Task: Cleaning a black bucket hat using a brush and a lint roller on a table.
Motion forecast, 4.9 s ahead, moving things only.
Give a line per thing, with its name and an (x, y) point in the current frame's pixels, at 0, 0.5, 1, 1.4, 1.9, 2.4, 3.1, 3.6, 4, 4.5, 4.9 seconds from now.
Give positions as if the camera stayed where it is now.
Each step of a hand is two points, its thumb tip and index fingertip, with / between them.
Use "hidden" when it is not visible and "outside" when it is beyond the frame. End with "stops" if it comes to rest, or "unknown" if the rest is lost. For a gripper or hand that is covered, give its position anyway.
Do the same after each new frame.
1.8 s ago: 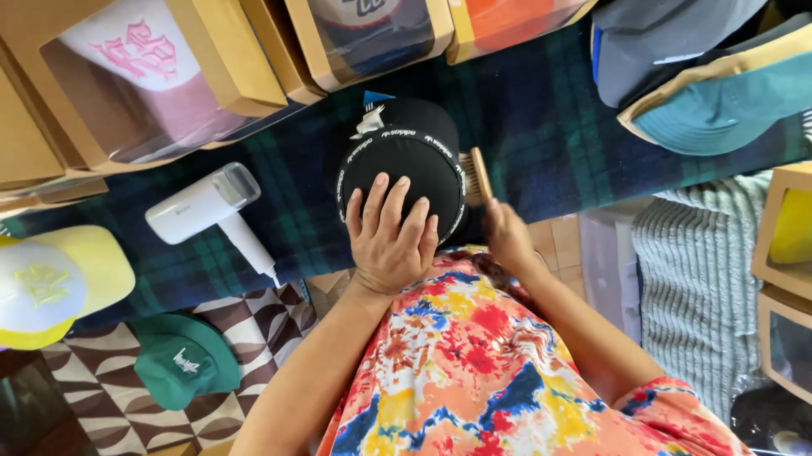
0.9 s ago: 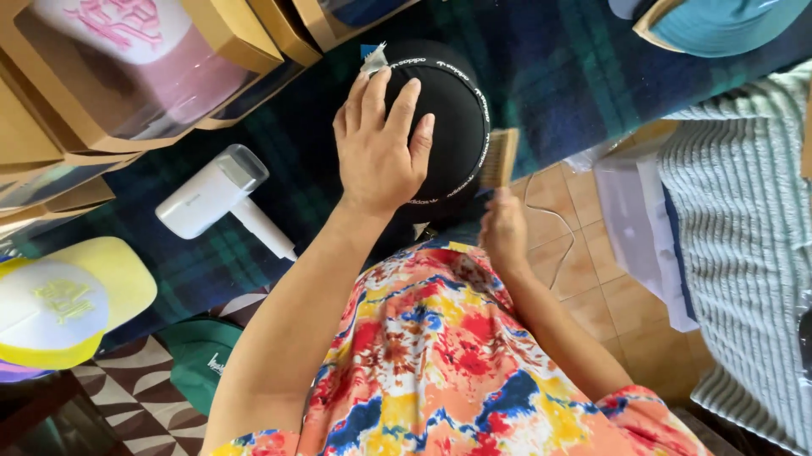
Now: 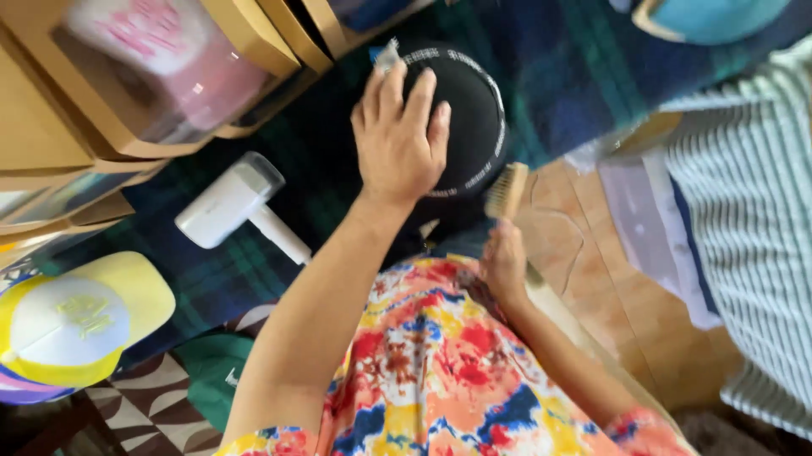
wooden bristle brush: (509, 194) (508, 160) (500, 108) (471, 42) (469, 52) (368, 80) (406, 62) (361, 168) (365, 159) (397, 216) (418, 222)
left hand: (446, 105)/(430, 71) (443, 104)/(431, 71) (434, 103)/(427, 72) (511, 86)/(493, 74) (458, 47)/(439, 63) (352, 80)/(355, 103) (396, 68)/(386, 89) (353, 193)/(353, 190) (373, 191)/(365, 184) (404, 236)/(392, 228) (434, 241)/(417, 233)
right hand: (494, 237)/(492, 229) (519, 187)/(503, 203) (518, 133)/(506, 154) (488, 110)/(482, 110) (442, 153)/(437, 148) (438, 140)/(438, 137) (435, 138)/(439, 136) (423, 135)/(408, 97) (412, 126)/(401, 80) (405, 119)/(397, 73) (403, 118)/(396, 74)

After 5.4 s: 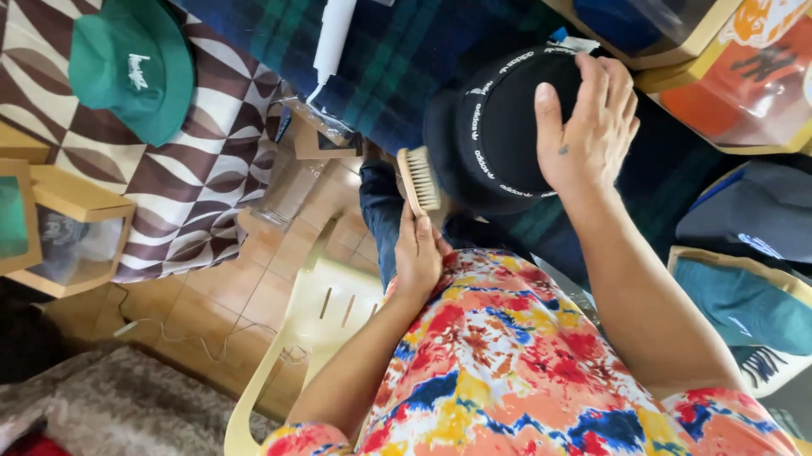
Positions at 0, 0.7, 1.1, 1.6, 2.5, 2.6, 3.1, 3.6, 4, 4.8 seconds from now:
wooden bristle brush: (417, 182) (452, 190) (432, 180) (414, 168) (437, 153) (415, 163) (446, 165) (433, 167) (417, 126) (503, 63)
left hand: (429, 218)/(420, 202) (469, 220)/(467, 223) (437, 201)/(437, 202) (437, 199)/(432, 198) (440, 189)/(432, 191) (425, 192)/(417, 197) (441, 200)/(431, 201) (437, 193)/(426, 196) (413, 159)/(412, 159) (453, 88)/(457, 68)
right hand: (545, 85)/(582, 55) (545, 89)/(581, 55) (544, 93)/(581, 57) (546, 91)/(582, 56) (548, 93)/(583, 53) (549, 93)/(583, 53) (548, 89)/(582, 53) (550, 87)/(585, 50) (550, 84)/(587, 49) (567, 86)/(598, 66)

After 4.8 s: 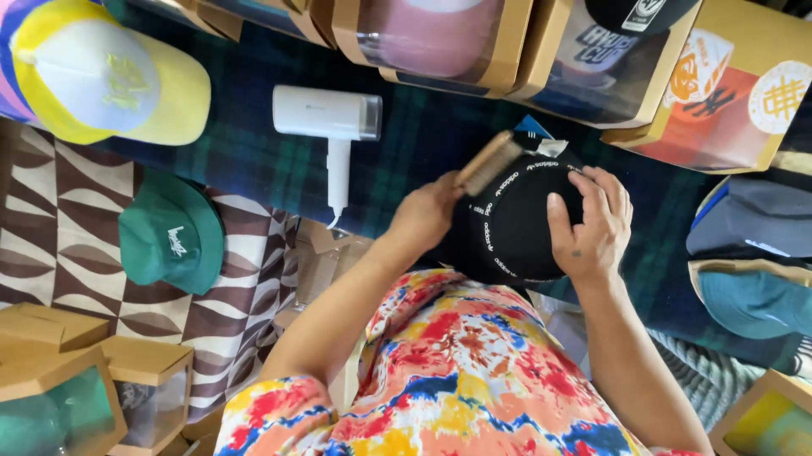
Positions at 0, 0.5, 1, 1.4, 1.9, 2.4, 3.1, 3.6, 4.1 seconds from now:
wooden bristle brush: (487, 165) (461, 152) (491, 163) (450, 200) (507, 201) (565, 121) (584, 141) (566, 145) (600, 176)
left hand: (451, 195)/(449, 176) (434, 173)/(434, 168) (456, 196)/(449, 163) (438, 240)/(428, 211) (559, 248)/(538, 234) (584, 262)/(593, 249) (590, 246)/(594, 236) stops
right hand: (552, 191)/(572, 170) (570, 192)/(578, 184) (568, 190)/(577, 183) (563, 192)/(572, 183) (540, 261)/(541, 223) (601, 132)/(589, 130) (620, 163)/(608, 158) (617, 160)/(596, 157) (629, 185)/(619, 184)

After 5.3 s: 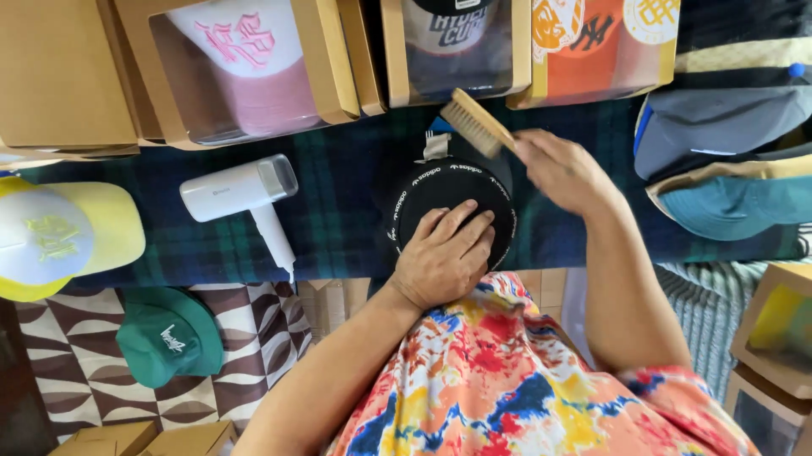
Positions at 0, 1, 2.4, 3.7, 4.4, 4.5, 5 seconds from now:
wooden bristle brush: (478, 124) (551, 203) (518, 137) (523, 144) (484, 210) (453, 125) (468, 193)
left hand: (490, 247)/(498, 228) (398, 285)/(388, 269) (416, 262)/(421, 268) (415, 262)/(420, 263) (417, 263)/(424, 266) (417, 263)/(419, 260) (418, 262)/(418, 258)
right hand: (516, 147)/(509, 143) (547, 241)/(523, 254) (524, 201)/(544, 204) (547, 197)/(556, 191) (527, 214)/(540, 211) (495, 160)/(514, 159) (516, 205)/(540, 205)

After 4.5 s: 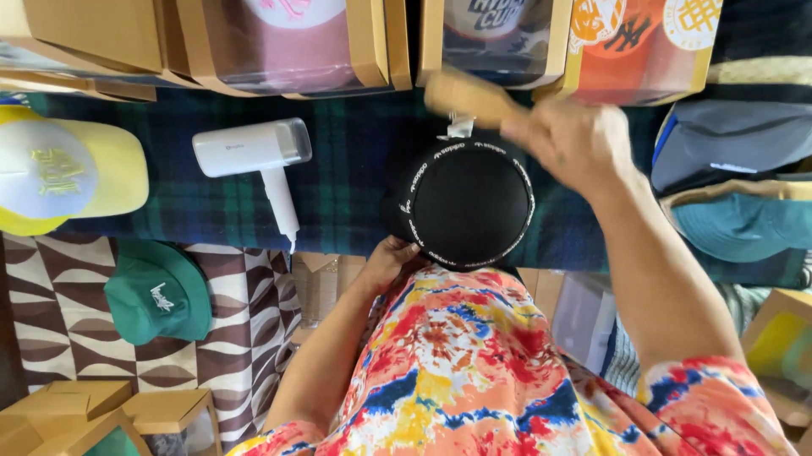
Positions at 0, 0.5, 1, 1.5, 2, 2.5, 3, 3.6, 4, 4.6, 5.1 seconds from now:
wooden bristle brush: (476, 100) (483, 172) (520, 130) (526, 242) (534, 241) (545, 205) (537, 185) (521, 158) (500, 114) (526, 138) (503, 104)
left hand: (419, 248)/(421, 245) (419, 247)/(421, 243) (422, 247)/(422, 249) (417, 250)/(417, 248) (417, 252)/(412, 252) (421, 250)/(426, 249) (436, 248)/(439, 245) (418, 250)/(416, 255) (522, 214)/(508, 145) (482, 126)/(507, 130) (445, 110)/(470, 94)
right hand: (515, 139)/(533, 141) (531, 187)/(555, 190) (527, 190)/(551, 202) (521, 276)/(493, 294) (531, 274)/(493, 297) (552, 242)/(522, 260) (551, 214)/(535, 233) (549, 173)/(546, 200) (482, 204)/(508, 178) (447, 209)/(449, 199) (451, 203)/(452, 199)

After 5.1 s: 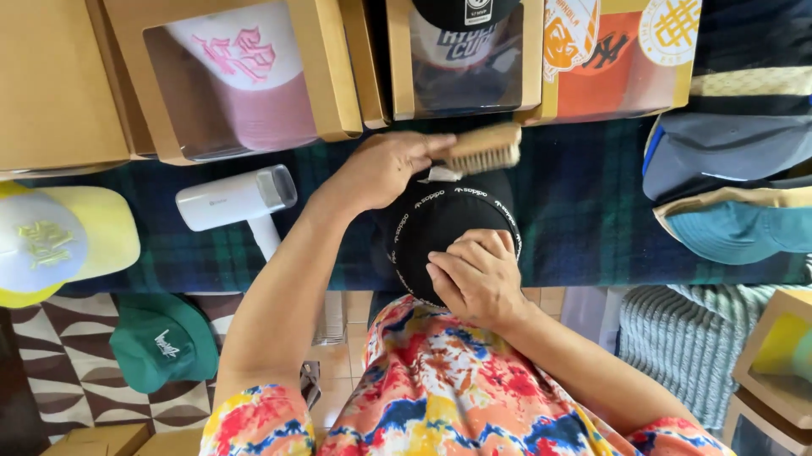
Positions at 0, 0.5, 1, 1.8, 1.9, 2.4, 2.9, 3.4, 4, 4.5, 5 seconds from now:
wooden bristle brush: (481, 148) (408, 173) (366, 229) (476, 165) (445, 155) (436, 161) (372, 248) (370, 278) (365, 289) (412, 325) (406, 315)
left hand: (423, 158)/(447, 139) (369, 194)/(389, 173) (350, 261)/(350, 229) (412, 173)/(433, 159) (414, 163)/(436, 154) (403, 175)/(416, 172) (372, 288)/(359, 263) (377, 310)/(363, 287) (408, 313)/(395, 303) (396, 312)/(380, 283) (364, 262)/(387, 266)
right hand: (431, 264)/(432, 258) (430, 265)/(431, 258) (429, 262)/(430, 256) (430, 263)/(433, 260) (431, 264)/(434, 260) (440, 264)/(440, 259) (442, 240)/(440, 230) (443, 234)/(442, 226) (405, 357)/(410, 320) (447, 336)/(448, 320) (441, 330)/(457, 326)

